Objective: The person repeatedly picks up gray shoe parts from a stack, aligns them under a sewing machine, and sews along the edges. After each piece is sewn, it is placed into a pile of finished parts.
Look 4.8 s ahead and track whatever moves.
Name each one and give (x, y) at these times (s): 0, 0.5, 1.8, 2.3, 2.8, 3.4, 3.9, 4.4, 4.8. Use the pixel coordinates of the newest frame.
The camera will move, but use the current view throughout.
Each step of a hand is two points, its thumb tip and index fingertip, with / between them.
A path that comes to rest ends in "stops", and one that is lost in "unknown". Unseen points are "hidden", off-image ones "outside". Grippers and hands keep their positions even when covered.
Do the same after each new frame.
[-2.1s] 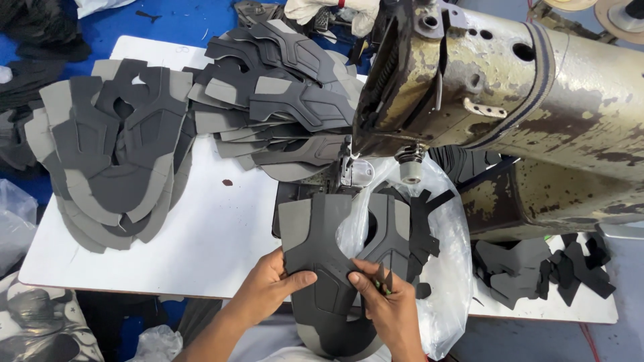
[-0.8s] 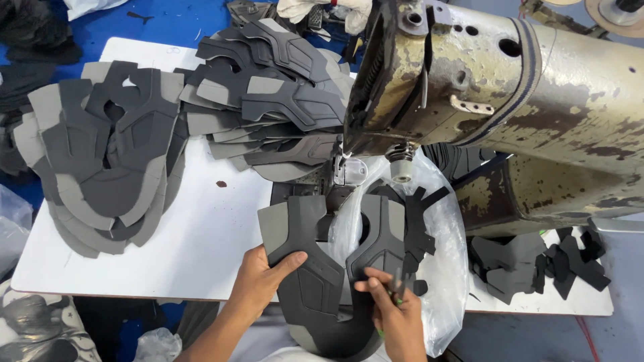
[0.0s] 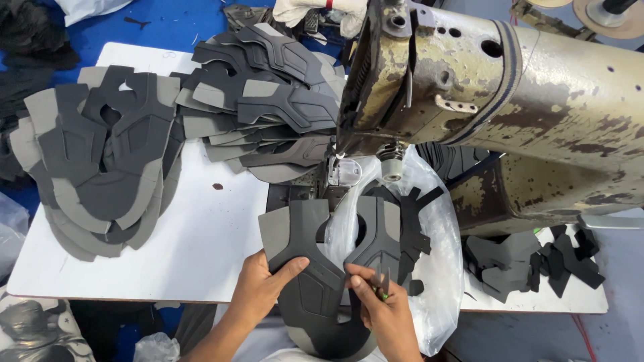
gray and black shoe upper: (327, 282) (330, 281) (354, 288) (346, 264) (336, 250) (334, 243) (331, 236) (323, 221) (315, 221)
green-handled thread snips: (382, 284) (377, 297) (411, 336) (403, 306) (397, 289) (394, 279) (392, 261) (385, 228) (373, 219)
left hand: (305, 260)/(302, 257) (313, 272)/(312, 265) (329, 271)/(320, 243) (324, 210)/(320, 214) (320, 185)/(316, 191) (320, 180)/(317, 181) (307, 209)/(296, 176) (304, 185)/(292, 148) (306, 163)/(306, 125)
right hand: (355, 279)/(348, 269) (346, 288)/(347, 279) (380, 320)/(386, 310) (372, 289)/(374, 283) (364, 275)/(367, 271) (363, 268)/(366, 261) (362, 254)/(364, 249) (355, 225)/(357, 224) (341, 214)/(344, 216)

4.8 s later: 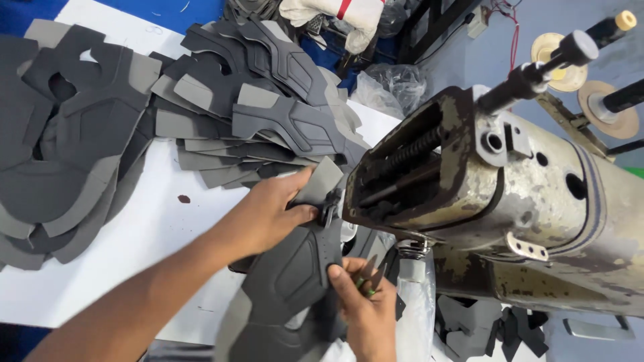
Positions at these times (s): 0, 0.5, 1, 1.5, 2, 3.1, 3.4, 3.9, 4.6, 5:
gray and black shoe upper: (307, 277) (296, 278) (287, 268) (280, 247) (282, 247) (332, 270) (334, 269) (337, 266) outside outside
gray and black shoe upper: (292, 190) (292, 190) (292, 190) (292, 190) (292, 190) (292, 190) (291, 183) (317, 134) (164, 67) (240, 35)
green-handled thread snips: (368, 282) (358, 279) (356, 282) (357, 263) (360, 269) (413, 327) (413, 322) (409, 313) (230, 217) (281, 322)
left hand: (314, 213)/(320, 165) (318, 234)/(320, 195) (318, 246)/(314, 199) (313, 229)/(316, 181) (313, 218)/(322, 183) (234, 145)/(225, 160) (283, 157)/(266, 197) (297, 181)/(292, 160) (140, 197)/(72, 133) (221, 114)/(192, 46)
right hand: (335, 270)/(336, 269) (326, 261)/(326, 261) (323, 266)/(331, 252) (324, 245)/(338, 233) (340, 249)/(348, 250) (376, 309)/(391, 286) (379, 306)/(390, 285) (376, 303)/(392, 282) (210, 227)/(250, 217) (245, 331)/(278, 299)

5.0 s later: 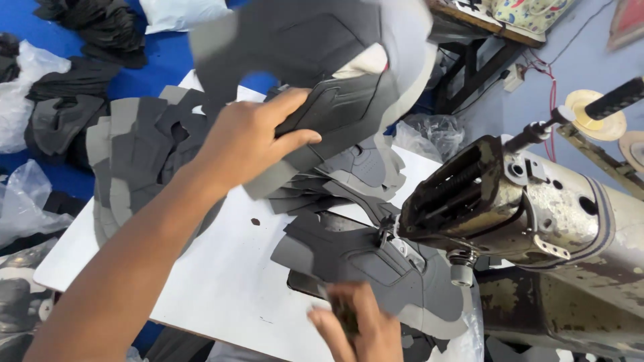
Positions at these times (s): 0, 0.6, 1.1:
gray and black shoe upper: (377, 266) (391, 256) (386, 252)
gray and black shoe upper: (327, 85) (331, 139) (331, 139)
green-handled thread snips: (342, 305) (435, 327) (420, 310)
left hand: (311, 137)/(298, 93) (373, 263)/(368, 236) (377, 271)/(363, 249)
right hand: (314, 308)/(338, 287) (409, 316)/(432, 286) (390, 292)/(409, 264)

